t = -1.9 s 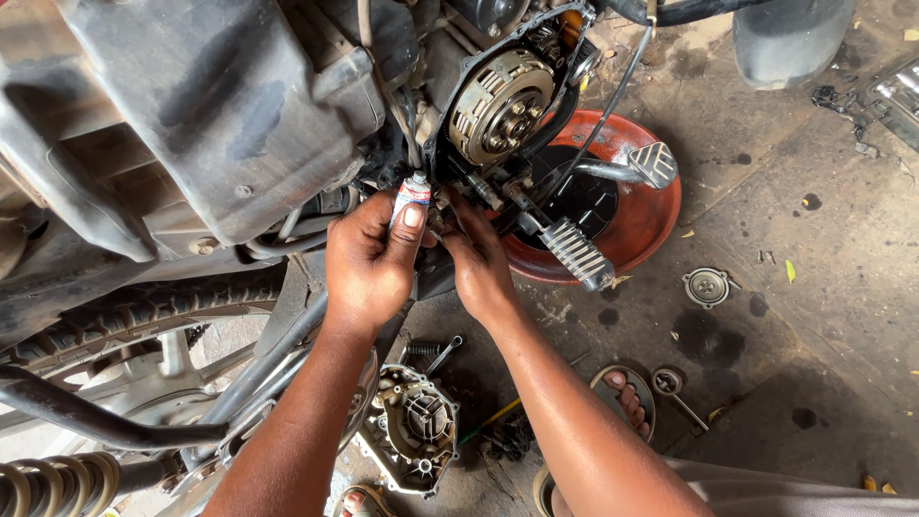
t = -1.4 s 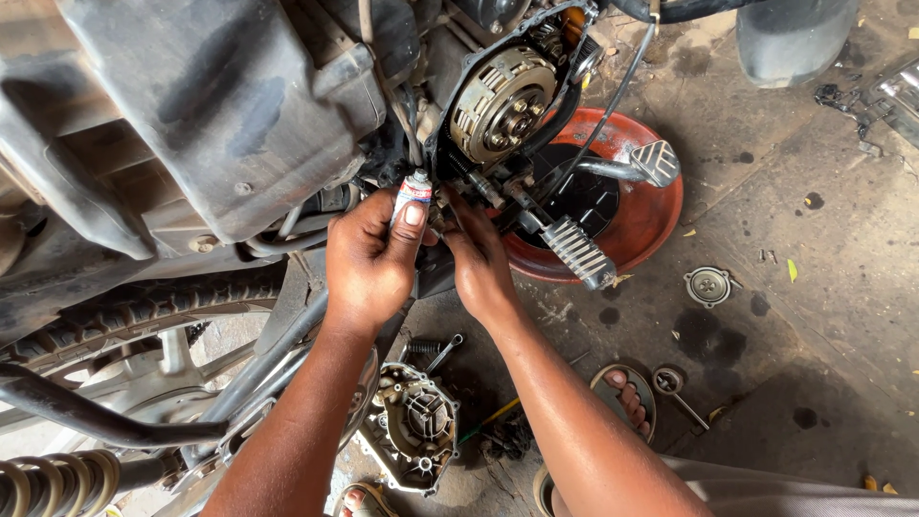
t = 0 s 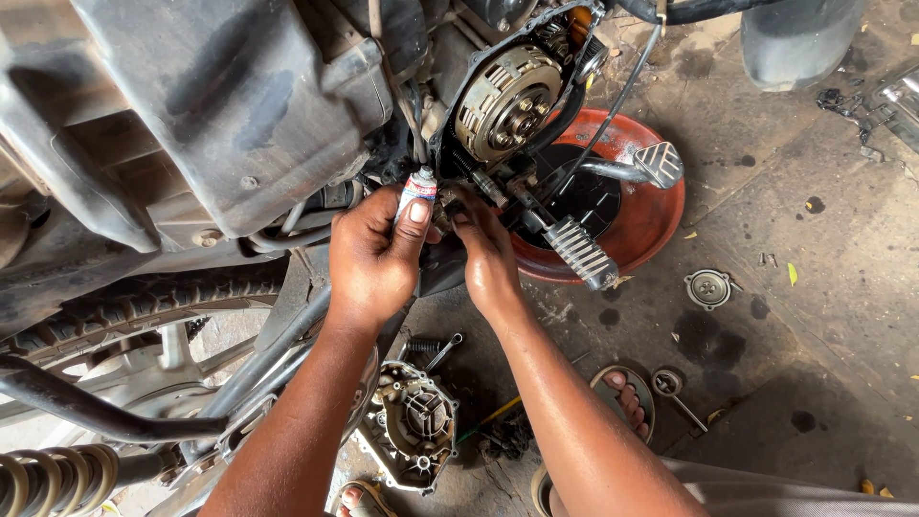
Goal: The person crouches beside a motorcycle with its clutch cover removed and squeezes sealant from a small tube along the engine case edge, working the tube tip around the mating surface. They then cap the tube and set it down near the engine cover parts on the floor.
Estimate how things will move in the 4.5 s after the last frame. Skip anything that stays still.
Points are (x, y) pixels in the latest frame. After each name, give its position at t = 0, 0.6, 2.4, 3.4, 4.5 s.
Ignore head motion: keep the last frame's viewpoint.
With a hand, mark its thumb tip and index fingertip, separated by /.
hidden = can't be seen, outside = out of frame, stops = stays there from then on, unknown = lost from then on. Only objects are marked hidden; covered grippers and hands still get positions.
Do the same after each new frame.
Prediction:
small sealant tube: (418, 197) (417, 197) (340, 350) outside outside
dark crumpled rag: (505, 437) (505, 437) (513, 415) hidden (483, 508)
left hand: (426, 199)/(425, 219) (426, 201)/(426, 221) (367, 374)/(356, 333) outside outside
right hand: (463, 220)/(456, 182) (460, 219)/(456, 182) (521, 399)/(534, 382) outside (504, 489)/(498, 464)

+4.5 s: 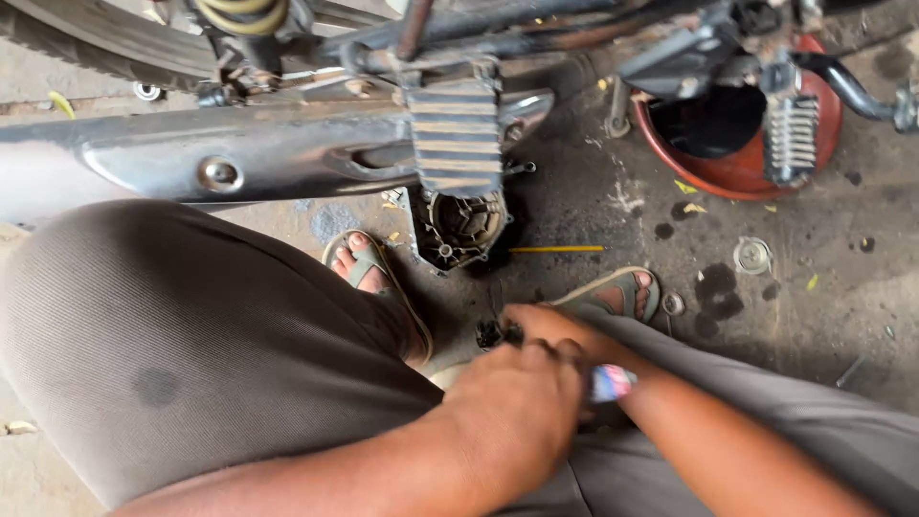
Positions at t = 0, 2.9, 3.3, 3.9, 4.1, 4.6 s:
small sealant tube: (607, 383) hidden (688, 445) (635, 360) (635, 345) (637, 327)
dark crumpled rag: (498, 335) (505, 356) stops
right hand: (507, 336)/(510, 317) (448, 244)/(448, 246) (442, 274)/(440, 267) (751, 351)/(707, 308) (721, 371)/(677, 321) (713, 386)/(672, 313)

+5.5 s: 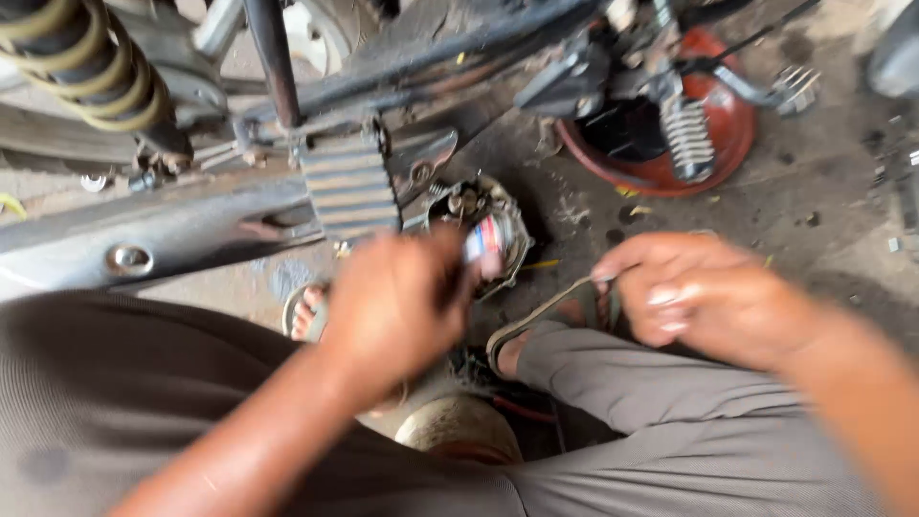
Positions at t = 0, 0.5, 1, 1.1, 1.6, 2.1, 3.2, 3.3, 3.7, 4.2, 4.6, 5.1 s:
small sealant tube: (484, 241) (409, 85) (407, 78) (407, 75) (409, 71) (409, 71) (413, 76) (412, 74) (412, 72) (416, 70) (427, 70) (427, 71)
left hand: (483, 262)/(450, 276) (423, 103)/(374, 125) (426, 97)/(370, 128) (429, 97)/(369, 127) (425, 97)/(367, 131) (426, 93)/(367, 126) (431, 97)/(373, 125) (433, 96)/(375, 124) (431, 95)/(375, 124) (434, 94)/(381, 125) (439, 93)/(405, 103) (436, 99)/(412, 90)
right hand: (675, 285)/(607, 267) (540, 257)/(511, 215) (544, 250)/(513, 215) (540, 243)/(511, 207) (535, 233)/(513, 198) (537, 239)/(515, 217) (536, 228)/(504, 215) (534, 235)/(515, 222) (528, 258)/(515, 218) (517, 258)/(508, 219) (510, 262)/(505, 214) (530, 226)/(494, 209)

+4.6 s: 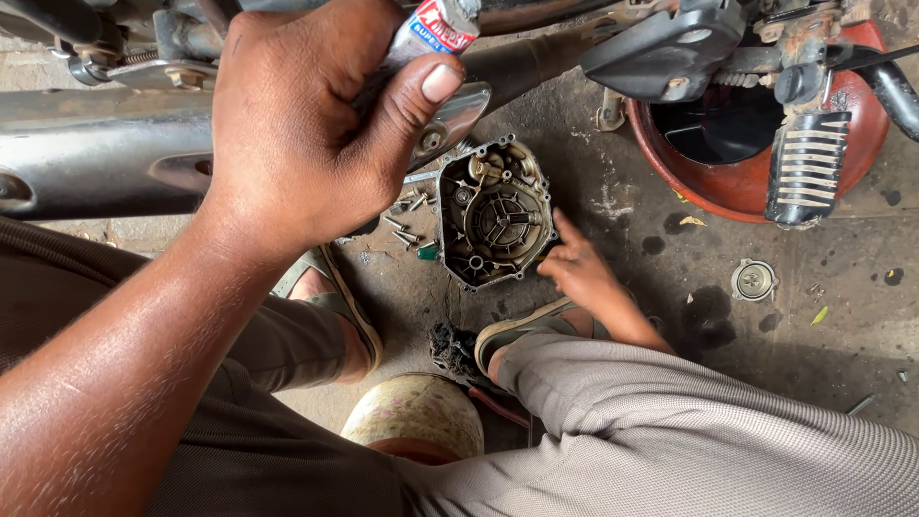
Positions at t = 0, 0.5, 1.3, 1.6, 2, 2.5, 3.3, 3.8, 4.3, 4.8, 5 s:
small sealant tube: (431, 32) (434, 33) (434, 35) (439, 41) (425, 40) (429, 39) (417, 43) (400, 50) (385, 68) (523, 218) (542, 306)
left hand: (442, 69)/(398, 75) (439, 76)/(412, 56) (426, 85)/(402, 57) (464, 75)/(396, 91) (431, 83)/(392, 82) (442, 71)/(413, 66) (416, 82)/(404, 73) (402, 90)/(366, 93) (381, 113)/(360, 87) (441, 269)/(470, 237) (533, 335)/(494, 321)
right hand: (541, 270)/(550, 212) (573, 234)/(536, 205) (589, 237)/(572, 220) (567, 270)/(562, 225) (556, 270)/(553, 222) (547, 263)/(554, 209) (559, 271)/(547, 214) (551, 284)/(543, 228) (551, 294)/(539, 250) (574, 284)/(573, 244) (628, 289)/(598, 249)

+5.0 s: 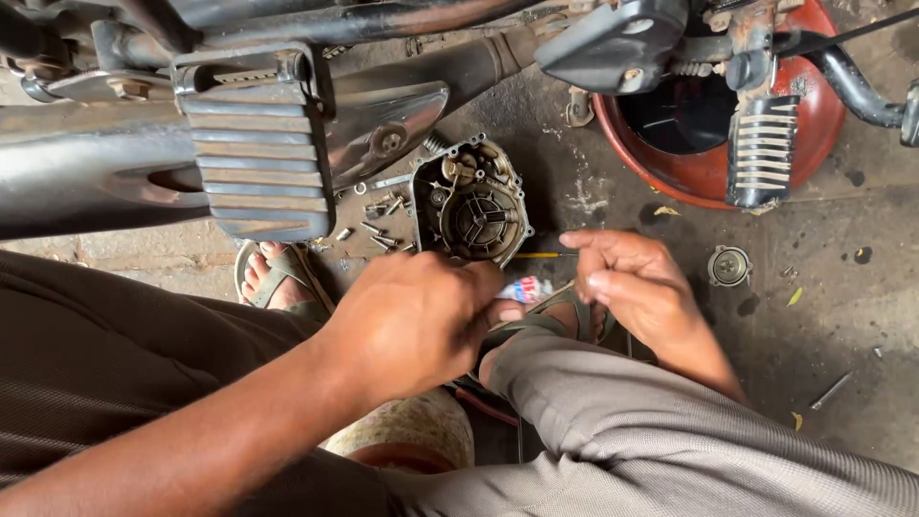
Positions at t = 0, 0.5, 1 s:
small sealant tube: (523, 292) (495, 273) (470, 262)
left hand: (515, 320)/(476, 309) (488, 294)/(463, 298) (468, 278)/(439, 283)
right hand: (599, 276)/(570, 239) (567, 328)/(520, 259) (589, 295)/(550, 259)

